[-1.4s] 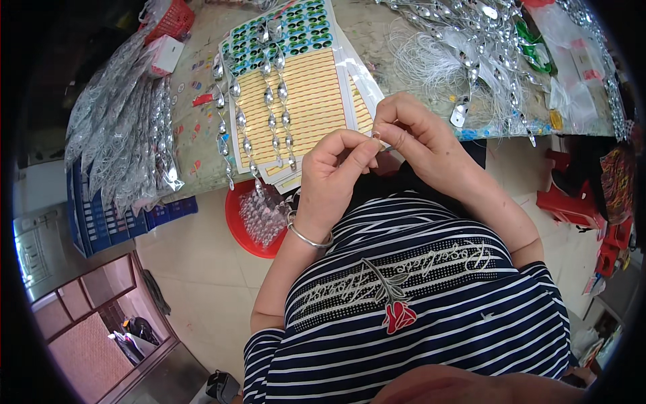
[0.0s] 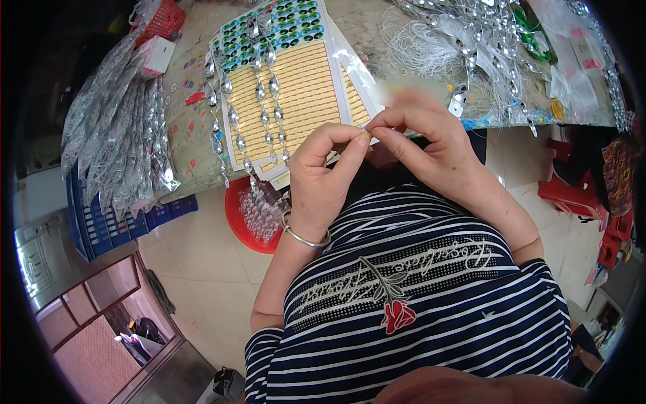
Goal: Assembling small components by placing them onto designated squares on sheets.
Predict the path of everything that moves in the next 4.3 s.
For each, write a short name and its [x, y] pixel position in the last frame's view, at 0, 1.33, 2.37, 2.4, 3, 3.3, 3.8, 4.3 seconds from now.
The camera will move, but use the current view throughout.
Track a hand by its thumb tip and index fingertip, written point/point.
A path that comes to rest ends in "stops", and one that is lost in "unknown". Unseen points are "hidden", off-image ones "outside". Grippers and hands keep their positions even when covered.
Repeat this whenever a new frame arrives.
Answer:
silver spiral strip: [282, 205] [280, 199] [268, 205] [270, 206] [249, 97] [227, 80] [221, 90] [221, 90]
silver spiral strip: hidden hidden hidden hidden hidden hidden outside [307, 83]
thin white string: [365, 130] [369, 134] [411, 113] [411, 113] hidden hidden hidden hidden
left hand: [360, 143]/[361, 138] [362, 145]/[367, 142] [369, 170]/[378, 162] [372, 173]/[381, 162] [258, 133]/[250, 114] [236, 104]/[226, 83] [278, 106]/[267, 82] [268, 61]/[263, 44]
right hand: [385, 135]/[377, 125] [381, 138]/[381, 134] [444, 49]/[438, 54] [441, 50]/[435, 55] [420, 14]/[405, 16] [422, 6]/[411, 7] outside [409, 125]/[389, 128]

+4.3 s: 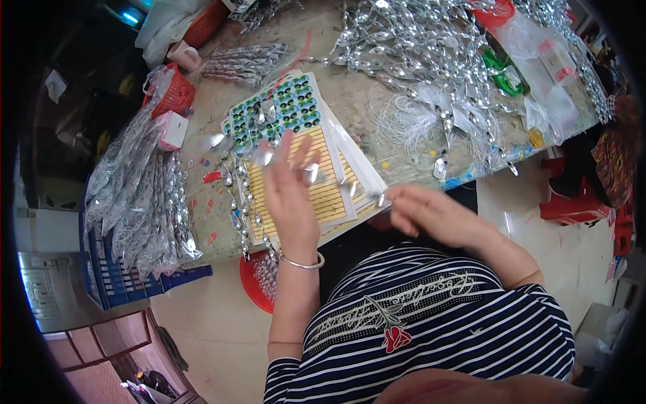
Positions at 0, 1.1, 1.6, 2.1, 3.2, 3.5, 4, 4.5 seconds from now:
silver spiral strip: [312, 174] [326, 208] [330, 208] [329, 204] [328, 207] [329, 207] [330, 208] [334, 209]
thin white string: hidden hidden [365, 109] [356, 113] [350, 182] stops
left hand: [279, 160]/[272, 139] [331, 210]/[335, 194] [336, 212]/[340, 197] [330, 211]/[336, 198] [339, 215]/[326, 183] [339, 217]/[327, 185] [341, 219]/[328, 187] [344, 220]/[334, 189]
right hand: [398, 201]/[382, 204] [367, 107]/[372, 105] [366, 110]/[367, 106] [361, 108]/[365, 104] [359, 188]/[362, 191] stops

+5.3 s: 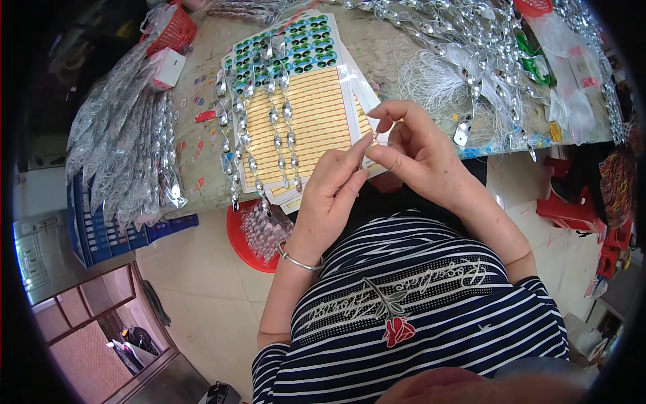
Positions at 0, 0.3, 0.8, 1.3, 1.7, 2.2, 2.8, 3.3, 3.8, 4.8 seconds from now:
silver spiral strip: [362, 162] [366, 165] [375, 187] [381, 194] [371, 192] hidden hidden [362, 201] [337, 211] [286, 231]
thin white string: [374, 136] [370, 150] [361, 174] [360, 177] [364, 172] [398, 147] [384, 149] [388, 147] [365, 169] [380, 158]
left hand: [363, 174]/[368, 138] [364, 186]/[370, 154] [370, 192]/[378, 173] [375, 193]/[380, 179] [366, 185]/[368, 175] [325, 176]/[326, 169] [367, 170]/[373, 168] [372, 176]/[378, 176] [375, 183]/[380, 182] [372, 170]/[377, 165]
right hand: [379, 148]/[378, 128] [380, 150]/[377, 145] [371, 172]/[371, 175] [370, 179]/[367, 181] [373, 177]/[367, 176] [464, 123]/[459, 128] [398, 139]/[396, 136] [398, 123]/[384, 133] [382, 173]/[373, 164] [390, 149]/[382, 148]

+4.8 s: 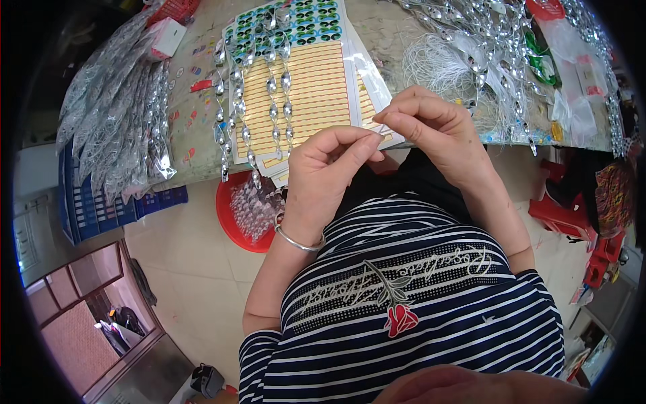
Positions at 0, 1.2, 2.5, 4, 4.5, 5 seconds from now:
thin white string: [381, 129] [382, 128] [362, 132] stops
left hand: [371, 141]/[377, 136] [367, 147]/[373, 140] [360, 138]/[369, 139] [362, 146]/[360, 140] [359, 144]/[362, 140] [356, 144]/[359, 141]
right hand: [392, 121]/[383, 120] [397, 115]/[394, 115] [376, 156]/[373, 148] [381, 139]/[375, 128] [376, 138]/[380, 130] [373, 139]/[371, 138]

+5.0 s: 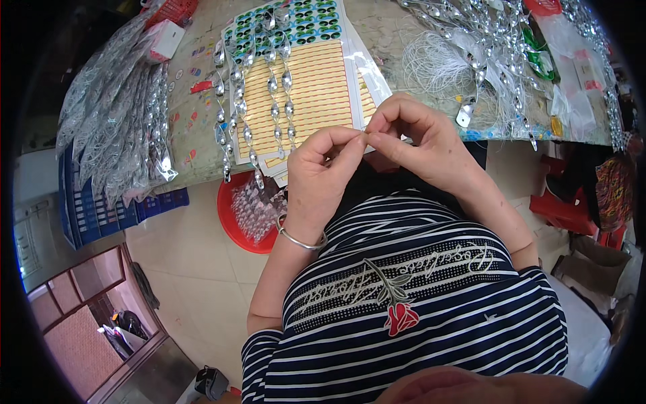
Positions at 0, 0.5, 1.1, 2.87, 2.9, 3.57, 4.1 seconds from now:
silver spiral strip: [281, 195] [306, 171] [331, 149] [265, 75] [264, 75] hidden hidden
silver spiral strip: [221, 106] [221, 106] [221, 106] [221, 106] [221, 106] [212, 76] [214, 77]
silver spiral strip: [234, 118] [234, 118] [234, 118] [242, 69] [244, 68] hidden hidden
silver spiral strip: [273, 84] [273, 84] [273, 84] [259, 54] [259, 53] hidden hidden
silver spiral strip: [287, 81] [287, 81] [287, 81] [274, 51] [275, 51] hidden hidden
thin white string: [365, 133] [410, 131] hidden hidden hidden hidden hidden
left hand: [360, 142]/[362, 139] [366, 164]/[369, 158] [318, 179]/[320, 160] [270, 102]/[232, 76] [269, 101]/[231, 76] [222, 103]/[195, 93] [252, 102]/[231, 81]
right hand: [376, 136]/[375, 135] [445, 56]/[438, 59] [489, 22]/[477, 15] [395, 123]/[384, 126] [396, 123]/[386, 126] [459, 37]/[453, 30] outside

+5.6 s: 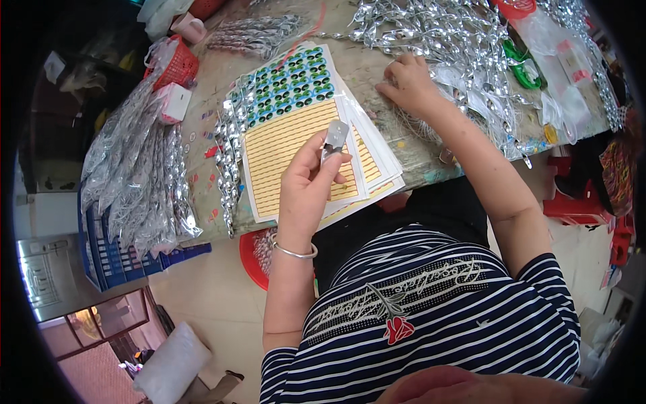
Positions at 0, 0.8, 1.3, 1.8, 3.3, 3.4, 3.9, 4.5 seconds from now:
silver spiral strip: [331, 151] [331, 152] [307, 154] [266, 170] [332, 174] [334, 174] [342, 176] [356, 182]
thin white string: hidden hidden hidden [418, 86] [353, 157] [355, 157] [359, 157] [370, 161]
left hand: [340, 155]/[333, 130] [355, 155]/[350, 139] [334, 146]/[334, 148] [293, 155]/[295, 156] [341, 181]/[342, 153] [340, 181]/[344, 155] [351, 185]/[344, 152] [363, 195]/[355, 159]
right hand: [385, 79]/[389, 72] [379, 127]/[379, 131] [374, 138]/[375, 136] [416, 85]/[414, 77] [369, 159]/[371, 156] [369, 159]/[371, 157] [374, 157]/[374, 156] [374, 167]/[372, 156]

